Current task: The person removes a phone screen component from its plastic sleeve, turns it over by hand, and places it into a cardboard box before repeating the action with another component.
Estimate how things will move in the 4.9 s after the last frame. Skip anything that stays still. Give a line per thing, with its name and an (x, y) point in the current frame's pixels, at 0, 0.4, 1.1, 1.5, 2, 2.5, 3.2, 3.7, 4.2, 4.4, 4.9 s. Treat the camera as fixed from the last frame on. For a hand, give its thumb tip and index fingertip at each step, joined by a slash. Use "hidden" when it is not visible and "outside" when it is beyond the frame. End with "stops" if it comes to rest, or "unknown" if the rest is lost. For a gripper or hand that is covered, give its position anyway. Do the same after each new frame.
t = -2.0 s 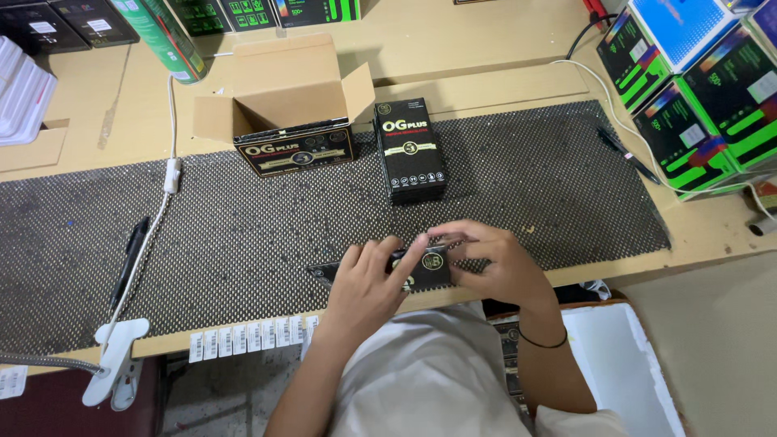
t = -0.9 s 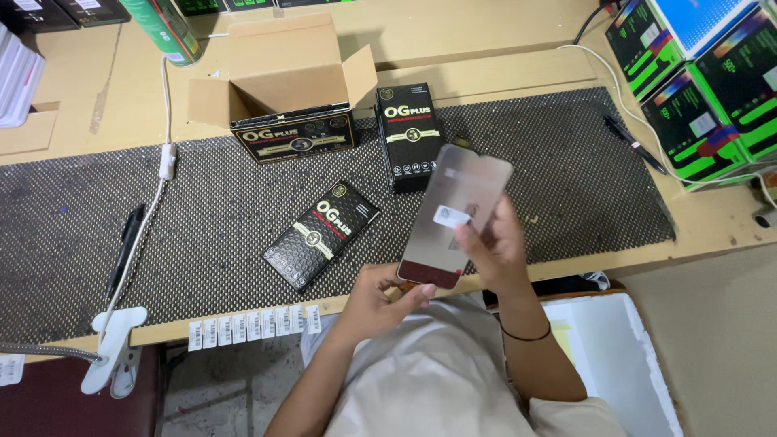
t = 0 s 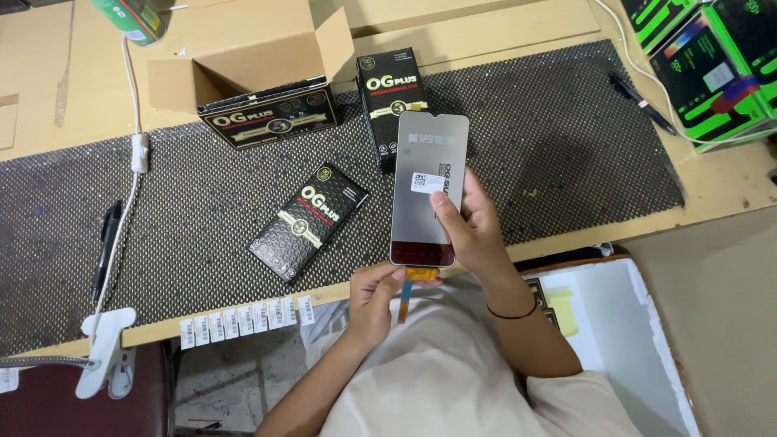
phone screen with orange flex cable: (429, 189) (423, 189) (429, 125) (415, 114) (402, 121) (399, 125) (366, 192) (359, 251) (376, 227) (374, 216) (402, 211)
left hand: (409, 270)/(431, 270) (430, 272)/(424, 268) (405, 290)/(395, 254) (401, 296)/(394, 280) (408, 317)/(408, 305) (408, 316)/(409, 306) (381, 278)/(387, 276) (369, 306)/(369, 288) (367, 288)/(385, 266) (328, 272)/(347, 245) (396, 273)/(379, 218)
right hand: (436, 188)/(428, 164) (430, 191)/(424, 166) (431, 127)/(427, 98) (423, 118)/(420, 88) (410, 125)/(405, 97) (406, 129)/(402, 99) (374, 199)/(364, 168) (381, 249)/(366, 249) (391, 242)/(372, 227) (401, 227)/(401, 179) (453, 174)/(451, 171)

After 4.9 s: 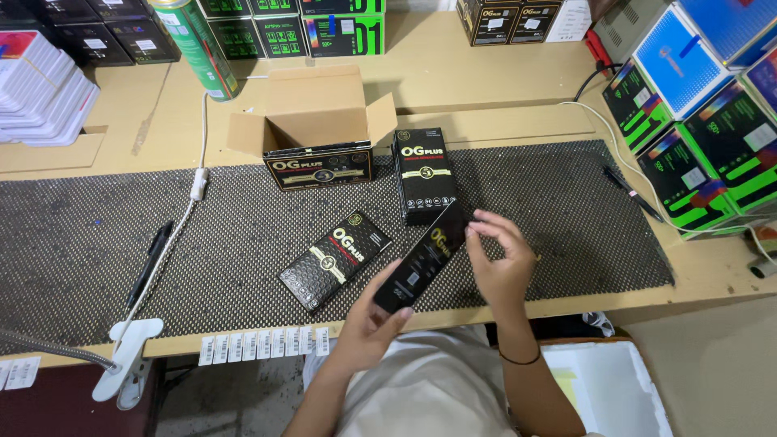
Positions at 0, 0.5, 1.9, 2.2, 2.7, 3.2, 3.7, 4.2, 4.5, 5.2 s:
phone screen with orange flex cable: (424, 257) (370, 227) (394, 252) (389, 249) (421, 272) (430, 280) (425, 278) (419, 261) (401, 248) (418, 247)
left hand: (413, 313)/(402, 262) (375, 282)/(342, 242) (380, 323)/(351, 264) (379, 312)/(349, 253) (388, 310)/(392, 261) (387, 267)/(409, 253) (386, 258)/(406, 247) (375, 271)/(392, 249) (353, 261)/(371, 237) (377, 269)/(390, 241)
right hand: (471, 230)/(470, 227) (459, 295)/(462, 300) (493, 279)/(491, 275) (486, 275)/(486, 273) (479, 252)/(484, 253) (482, 231)/(484, 230) (486, 237)/(489, 236) (485, 255)/(488, 254) (489, 221)/(494, 220) (421, 264)/(415, 259)

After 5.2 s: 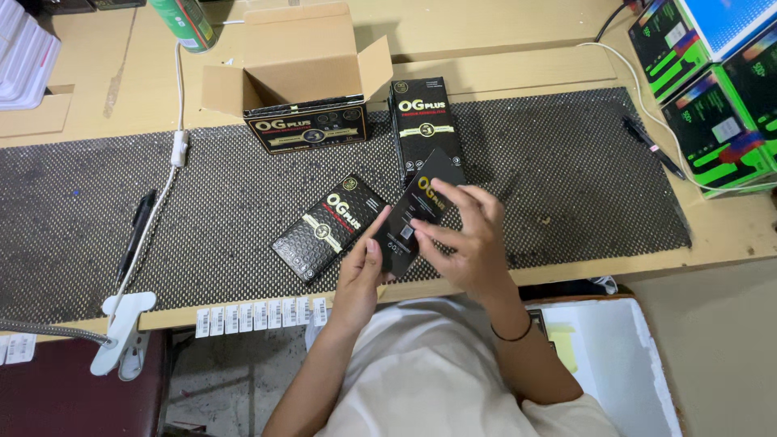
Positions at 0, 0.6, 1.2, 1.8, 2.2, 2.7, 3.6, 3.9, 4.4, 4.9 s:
phone screen with orange flex cable: (416, 214) (422, 220) (432, 211) (437, 216) (433, 217) (450, 241) (463, 272) (434, 260) (282, 230) (336, 234)
white barcode sticker: (319, 312) (319, 312) (319, 312) (319, 312) (319, 312) (319, 312) (319, 312) (319, 312) (361, 279) (402, 247)
left hand: (372, 238)/(386, 207) (375, 247)/(388, 219) (371, 250)/(387, 218) (381, 259)/(393, 234) (376, 251)/(392, 224) (400, 255)/(419, 235) (409, 255)/(433, 260) (426, 302)/(430, 255) (329, 293)/(278, 229) (371, 300)/(340, 239)
right hand: (420, 231)/(412, 227) (465, 194)/(460, 189) (439, 221)/(441, 197) (456, 199)/(455, 193) (506, 181)/(461, 198) (491, 184)/(487, 204) (496, 270)/(497, 254) (444, 233)/(450, 224) (331, 328)/(324, 297) (392, 264)/(414, 260)

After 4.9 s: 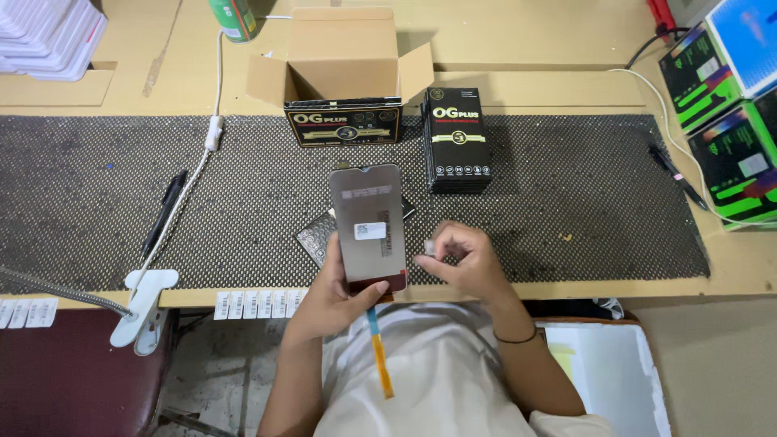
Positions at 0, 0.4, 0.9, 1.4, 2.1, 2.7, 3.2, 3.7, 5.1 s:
phone screen with orange flex cable: (369, 228) (455, 253) (462, 251) (493, 226) (494, 203) hidden hidden hidden hidden
black OG Plus bubble sleeve: (321, 235) (321, 235) (321, 235) (360, 221) (406, 234) (422, 193) (363, 89) (344, 96) (344, 96)
white barcode sticker: (430, 248) (467, 245) (463, 236) (507, 206) (510, 197) hidden hidden hidden hidden
second black OG Plus bubble sleeve: (459, 134) (459, 134) (459, 134) (459, 134) (459, 134) (459, 134) (459, 134) (455, 129) (396, 228)
left hand: (398, 297)/(373, 233) (449, 306)/(455, 249) (469, 312)/(467, 258) (414, 227)/(370, 178) (455, 255)/(419, 192) (395, 191)/(407, 175) (349, 97)/(357, 88) (447, 156)/(423, 152) (417, 258)/(414, 197)
right hand: (418, 263)/(440, 262) (469, 245)/(475, 232) (461, 231)/(479, 210) (515, 213)/(551, 170) (518, 207)/(563, 190) (473, 221)/(487, 186) (500, 203)/(503, 187) (501, 202)/(503, 189) (573, 187)/(557, 203)

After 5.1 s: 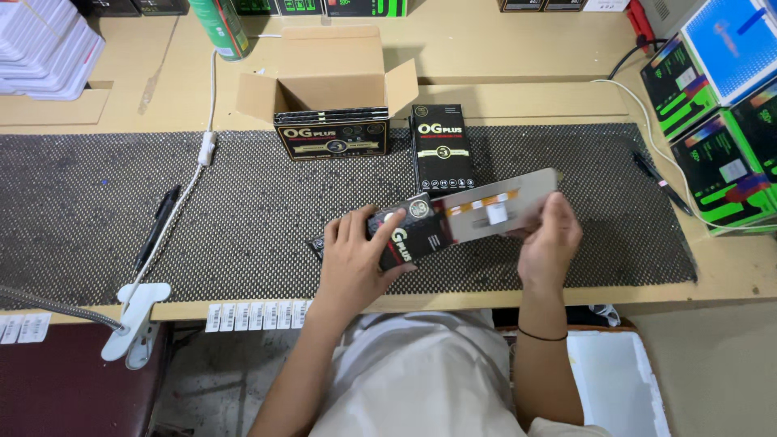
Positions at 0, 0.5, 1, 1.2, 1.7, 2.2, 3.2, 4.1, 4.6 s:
second black OG Plus bubble sleeve: (386, 240) (342, 228) stops
second phone screen with orange flex cable: (495, 208) (465, 271) (489, 237) (475, 223) (484, 217) (481, 219) (480, 216) (496, 202) (488, 205)
left hand: (407, 269)/(402, 209) (449, 302)/(444, 272) (456, 300)/(455, 296) (459, 298)/(460, 291) (451, 290)/(458, 300) (439, 284)/(449, 295) (428, 300)/(442, 293) (440, 354)/(440, 343) (444, 359)/(438, 335)
right hand: (558, 196)/(543, 212) (506, 261)/(492, 254) (510, 228)/(497, 236) (469, 227)/(474, 231) (478, 221)/(485, 230) (476, 223)/(483, 230) (470, 223)/(481, 227) (487, 204)/(495, 208) (478, 209)/(487, 213)

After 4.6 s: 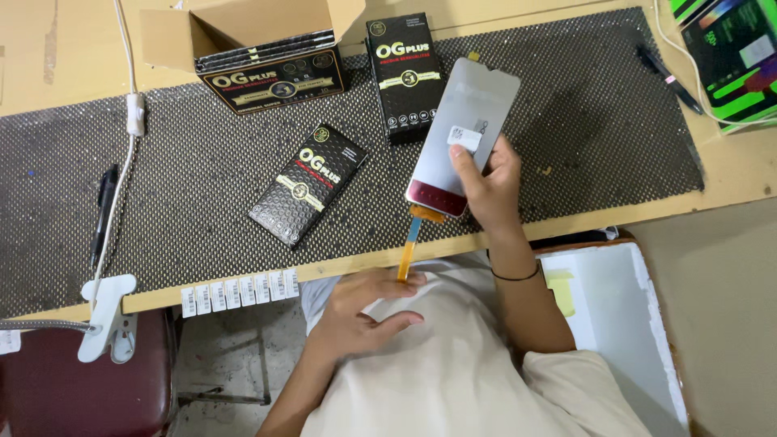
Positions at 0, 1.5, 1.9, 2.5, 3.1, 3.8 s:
second phone screen with orange flex cable: (464, 138) (387, 174) (414, 190) (362, 151) (374, 165) (380, 178)
left hand: (428, 319)/(419, 296) (342, 217)/(342, 196) (409, 238)/(393, 198) (372, 234)/(346, 216) (372, 245)/(346, 203) (367, 257)/(346, 219)
right hand: (453, 146)/(463, 148) (468, 160)/(470, 141) (418, 188)/(426, 193) (503, 175)/(502, 178) (506, 183)/(507, 184) (504, 215)/(504, 210)

